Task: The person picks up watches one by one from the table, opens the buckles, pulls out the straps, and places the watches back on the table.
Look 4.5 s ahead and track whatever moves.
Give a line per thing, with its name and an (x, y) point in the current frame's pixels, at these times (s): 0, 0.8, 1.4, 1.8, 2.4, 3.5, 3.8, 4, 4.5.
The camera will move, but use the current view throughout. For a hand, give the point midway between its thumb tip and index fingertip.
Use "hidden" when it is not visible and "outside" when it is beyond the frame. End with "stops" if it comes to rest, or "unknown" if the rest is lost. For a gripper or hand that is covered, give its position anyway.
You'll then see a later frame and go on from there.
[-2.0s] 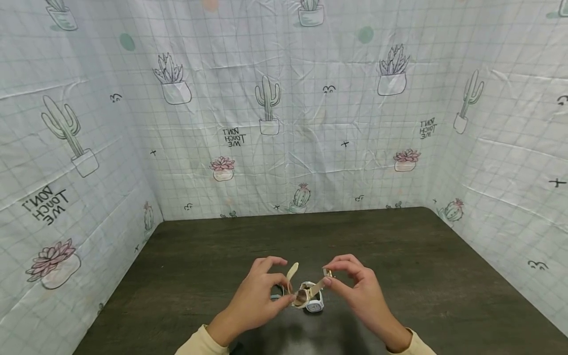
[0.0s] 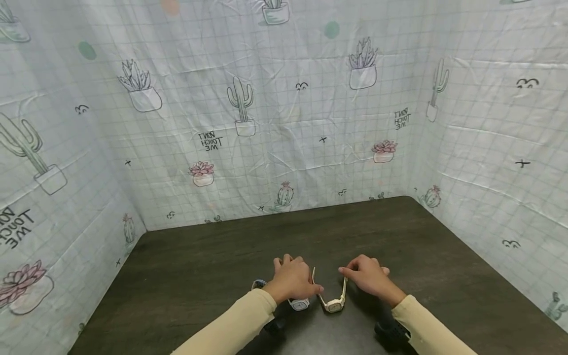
beige strap wristwatch: (333, 302) (326, 296) (304, 282) stops
white strap wristwatch: (299, 303) (299, 303) (298, 300) (293, 300) (283, 290) (276, 287) (277, 289) (276, 293) (278, 293)
left hand: (320, 293) (296, 288) (297, 287) (293, 287) (281, 278) (279, 283) (280, 286) stops
right hand: (347, 274) (337, 268) (321, 274) (308, 285) (292, 284) (283, 283) (283, 287) stops

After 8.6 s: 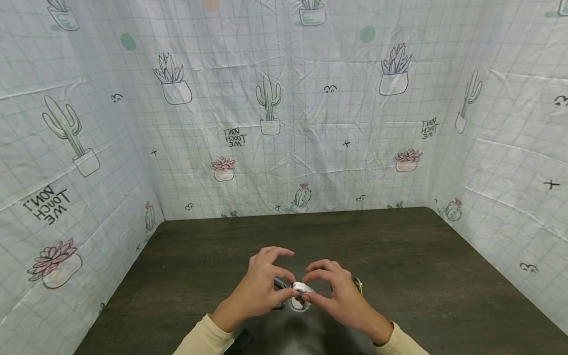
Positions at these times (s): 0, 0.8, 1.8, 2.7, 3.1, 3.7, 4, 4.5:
white strap wristwatch: (301, 296) (299, 295) (304, 301) (305, 305) (305, 304) (306, 308) (308, 310) (308, 315)
left hand: (301, 292) (299, 291) (301, 297) (305, 297) (307, 300) (306, 303) (306, 305) (308, 308)
right hand: (306, 291) (316, 295) (313, 298) (313, 298) (312, 301) (315, 306) (316, 308) (316, 315)

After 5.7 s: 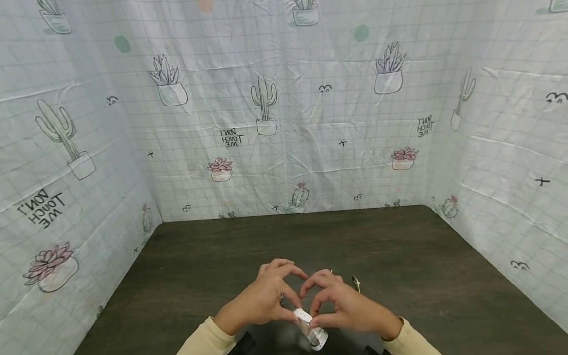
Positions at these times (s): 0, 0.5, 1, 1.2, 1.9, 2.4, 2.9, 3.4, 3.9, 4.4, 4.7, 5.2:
white strap wristwatch: (311, 329) (304, 311) (306, 315) (306, 312) (300, 309) (302, 312) (305, 318) (306, 304) (304, 317) (302, 311) (304, 316) (306, 316)
left hand: (305, 319) (306, 305) (303, 309) (305, 308) (302, 307) (301, 307) (306, 307) (302, 299) (306, 307) (301, 303) stops
right hand: (317, 323) (311, 315) (310, 316) (310, 313) (300, 308) (300, 309) (304, 314) (306, 309) (302, 312) (300, 307) stops

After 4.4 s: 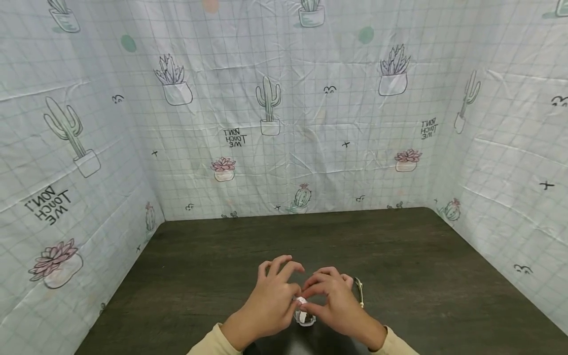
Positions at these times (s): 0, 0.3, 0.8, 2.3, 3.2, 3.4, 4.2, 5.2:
white strap wristwatch: (304, 312) (307, 317) (309, 316) (307, 310) (309, 307) (311, 308) (315, 301) (315, 303)
left hand: (304, 303) (304, 301) (307, 302) (310, 299) (310, 296) (308, 294) (303, 279) (311, 287)
right hand: (303, 307) (305, 306) (307, 308) (306, 304) (309, 302) (309, 301) (313, 296) (312, 295)

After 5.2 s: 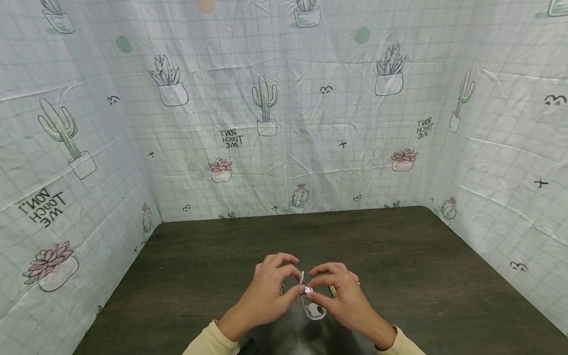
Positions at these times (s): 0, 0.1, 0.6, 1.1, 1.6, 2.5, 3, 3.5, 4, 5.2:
white strap wristwatch: (312, 303) (312, 303) (310, 301) (310, 299) (311, 297) (311, 297) (305, 296) (313, 318) (315, 316) (311, 307)
left hand: (308, 288) (307, 287) (308, 286) (307, 286) (308, 287) (310, 288) (300, 282) (306, 290) (306, 286) (271, 282)
right hand: (309, 295) (309, 295) (309, 295) (308, 290) (309, 291) (312, 288) (319, 281) (327, 299) (325, 294) (322, 284)

